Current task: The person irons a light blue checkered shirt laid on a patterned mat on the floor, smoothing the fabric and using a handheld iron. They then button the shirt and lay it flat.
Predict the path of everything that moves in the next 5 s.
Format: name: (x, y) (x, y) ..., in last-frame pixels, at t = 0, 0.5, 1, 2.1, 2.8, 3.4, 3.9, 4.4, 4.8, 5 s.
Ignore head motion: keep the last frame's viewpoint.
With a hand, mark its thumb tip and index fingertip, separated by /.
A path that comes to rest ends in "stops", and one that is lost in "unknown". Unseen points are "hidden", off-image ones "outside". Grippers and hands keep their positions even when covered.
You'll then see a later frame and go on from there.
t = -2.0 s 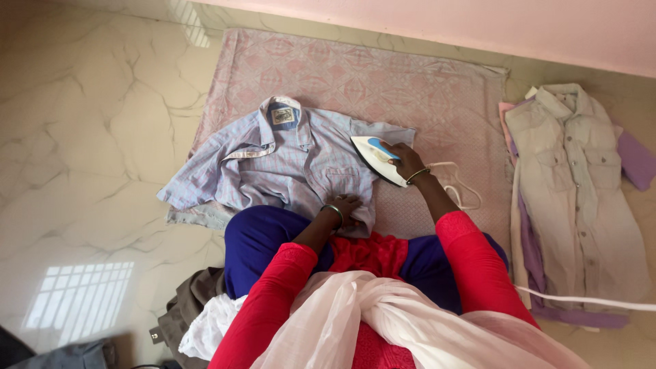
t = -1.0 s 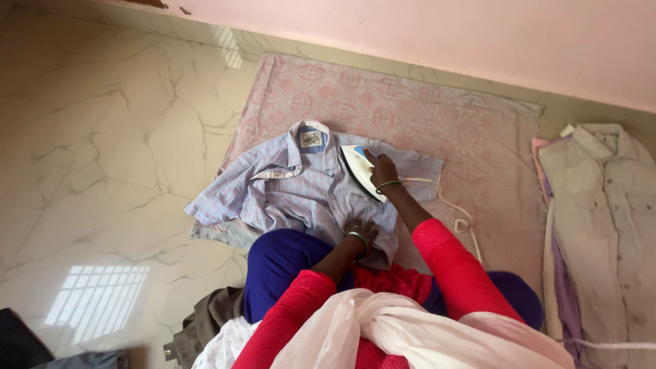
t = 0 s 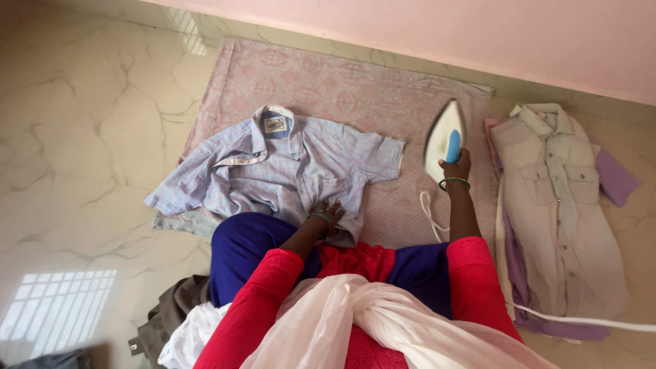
white and blue iron: (447, 144) (460, 141) (455, 146) (450, 133) stops
light blue checkered shirt: (287, 176) (283, 179) (287, 181) (283, 178) (335, 191) (340, 195) (348, 164) (348, 154) stops
left hand: (341, 236)/(345, 211) (338, 238)/(343, 212) (337, 238)/(344, 210) (265, 181)/(248, 175) (340, 217)/(338, 201) (291, 158)/(285, 159) (334, 182)/(317, 160) (332, 204)/(338, 196) (341, 210)/(344, 197) (340, 210)/(344, 199)
right hand: (437, 159)/(451, 149) (437, 156)/(457, 139) (432, 159)/(450, 148) (340, 227)/(347, 196) (397, 239)/(395, 218) (378, 152)/(384, 145) (381, 173)/(392, 164) (373, 208)/(376, 194) stops

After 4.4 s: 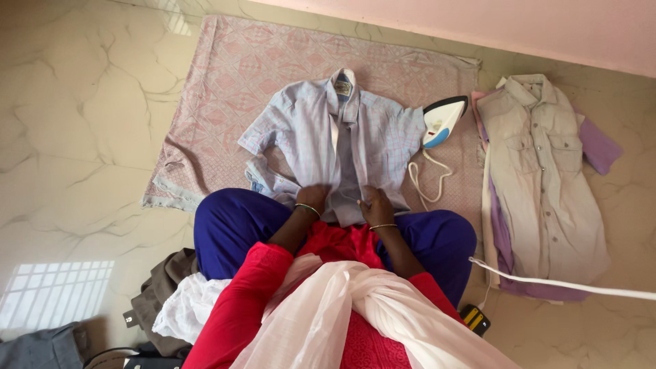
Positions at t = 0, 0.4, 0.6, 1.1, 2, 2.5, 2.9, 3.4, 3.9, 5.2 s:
light blue checkered shirt: (338, 146) (341, 146) (343, 146) (342, 151) (343, 169) (344, 168) (343, 167) (335, 167) stops
left hand: (323, 197)/(329, 188) (331, 203)/(335, 190) (330, 202)/(334, 191) (335, 227)/(332, 219) (338, 224)/(336, 188) (338, 222)/(343, 187) (337, 218)/(341, 188) (354, 170)/(348, 142) (339, 165)/(345, 152) (346, 148)/(343, 150)
right hand: (363, 201)/(367, 186) (361, 203)/(363, 191) (362, 202)/(365, 188) (357, 214)/(355, 210) (353, 118)/(359, 108) (358, 149)/(357, 146) (376, 144)/(382, 139) (357, 147)/(357, 155) (346, 158)/(350, 161) (349, 147)/(353, 156)

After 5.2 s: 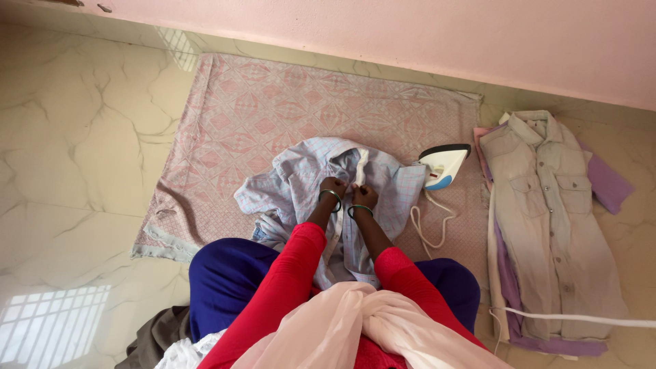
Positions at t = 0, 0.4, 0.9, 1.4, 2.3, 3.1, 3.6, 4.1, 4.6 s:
left hand: (348, 180)/(345, 182) (348, 178)/(348, 179) (346, 192)/(347, 189) (350, 179)/(348, 178) (352, 174)/(353, 174) (349, 182)/(338, 174) (343, 168)/(343, 167) (335, 173)/(337, 165) (321, 174)/(326, 167)
right hand: (351, 179)/(355, 189) (349, 181)/(352, 185) (348, 191)/(354, 198) (347, 181)/(355, 187) (357, 181)/(352, 179) (351, 185)/(352, 186) (342, 171)/(343, 164) (355, 169)/(358, 157) (365, 171)/(362, 161)

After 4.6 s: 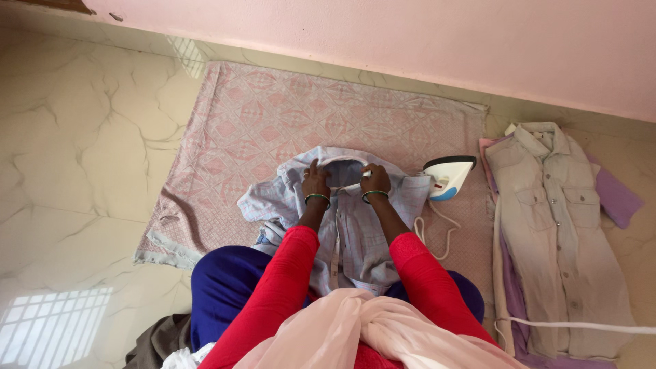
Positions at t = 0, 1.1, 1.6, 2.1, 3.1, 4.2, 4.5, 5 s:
light blue checkered shirt: (339, 212) (341, 198) (342, 192) (347, 186) stops
left hand: (323, 182)/(328, 175) (344, 224)/(339, 193) (330, 258)/(332, 245) (344, 255)/(344, 248) (355, 244)/(355, 244) (357, 240)/(353, 238) stops
right hand: (366, 179)/(364, 169) (355, 208)/(362, 196) (357, 258)/(359, 245) (369, 248)/(368, 234) (360, 240)/(365, 238) (358, 239)/(362, 238) stops

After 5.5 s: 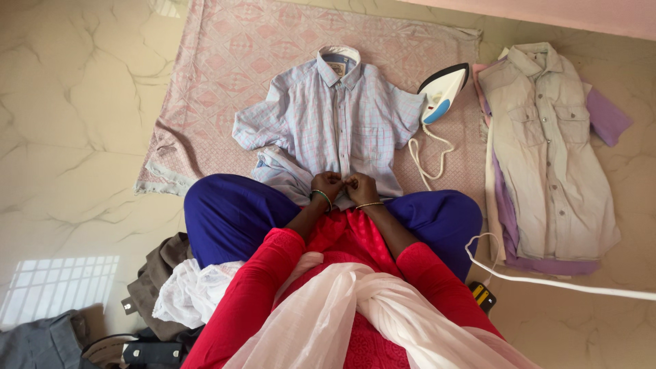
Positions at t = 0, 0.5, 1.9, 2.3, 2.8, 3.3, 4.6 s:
left hand: (344, 180)/(340, 176) (349, 184)/(341, 176) (342, 205)/(335, 191) (334, 180)/(331, 177) (350, 208)/(345, 199) (349, 192)/(347, 189) (343, 194)/(343, 197)
right hand: (346, 184)/(348, 181) (348, 179)/(349, 176) (374, 201)/(366, 179) (375, 164)/(375, 156) (357, 201)/(358, 197) (359, 190)/(363, 190) (349, 198)/(348, 197)

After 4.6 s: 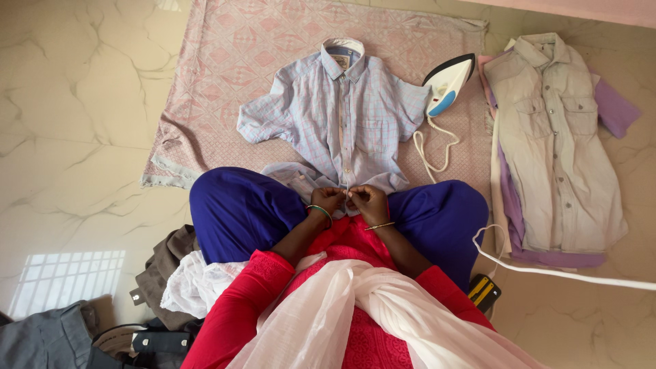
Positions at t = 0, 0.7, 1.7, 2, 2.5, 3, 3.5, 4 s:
left hand: (345, 190)/(346, 193) (347, 118)/(346, 104) (333, 193)/(336, 188) (349, 195)/(354, 173) (334, 185)/(337, 181) (308, 196)/(310, 187) (334, 210)/(333, 185) (325, 202)/(319, 198)
right hand: (351, 194)/(350, 194) (368, 132)/(374, 129) (420, 149)/(424, 143) (362, 163)/(373, 150) (387, 152)/(394, 148) (385, 200)/(400, 209) (373, 189)/(376, 186) (360, 226)/(362, 222)

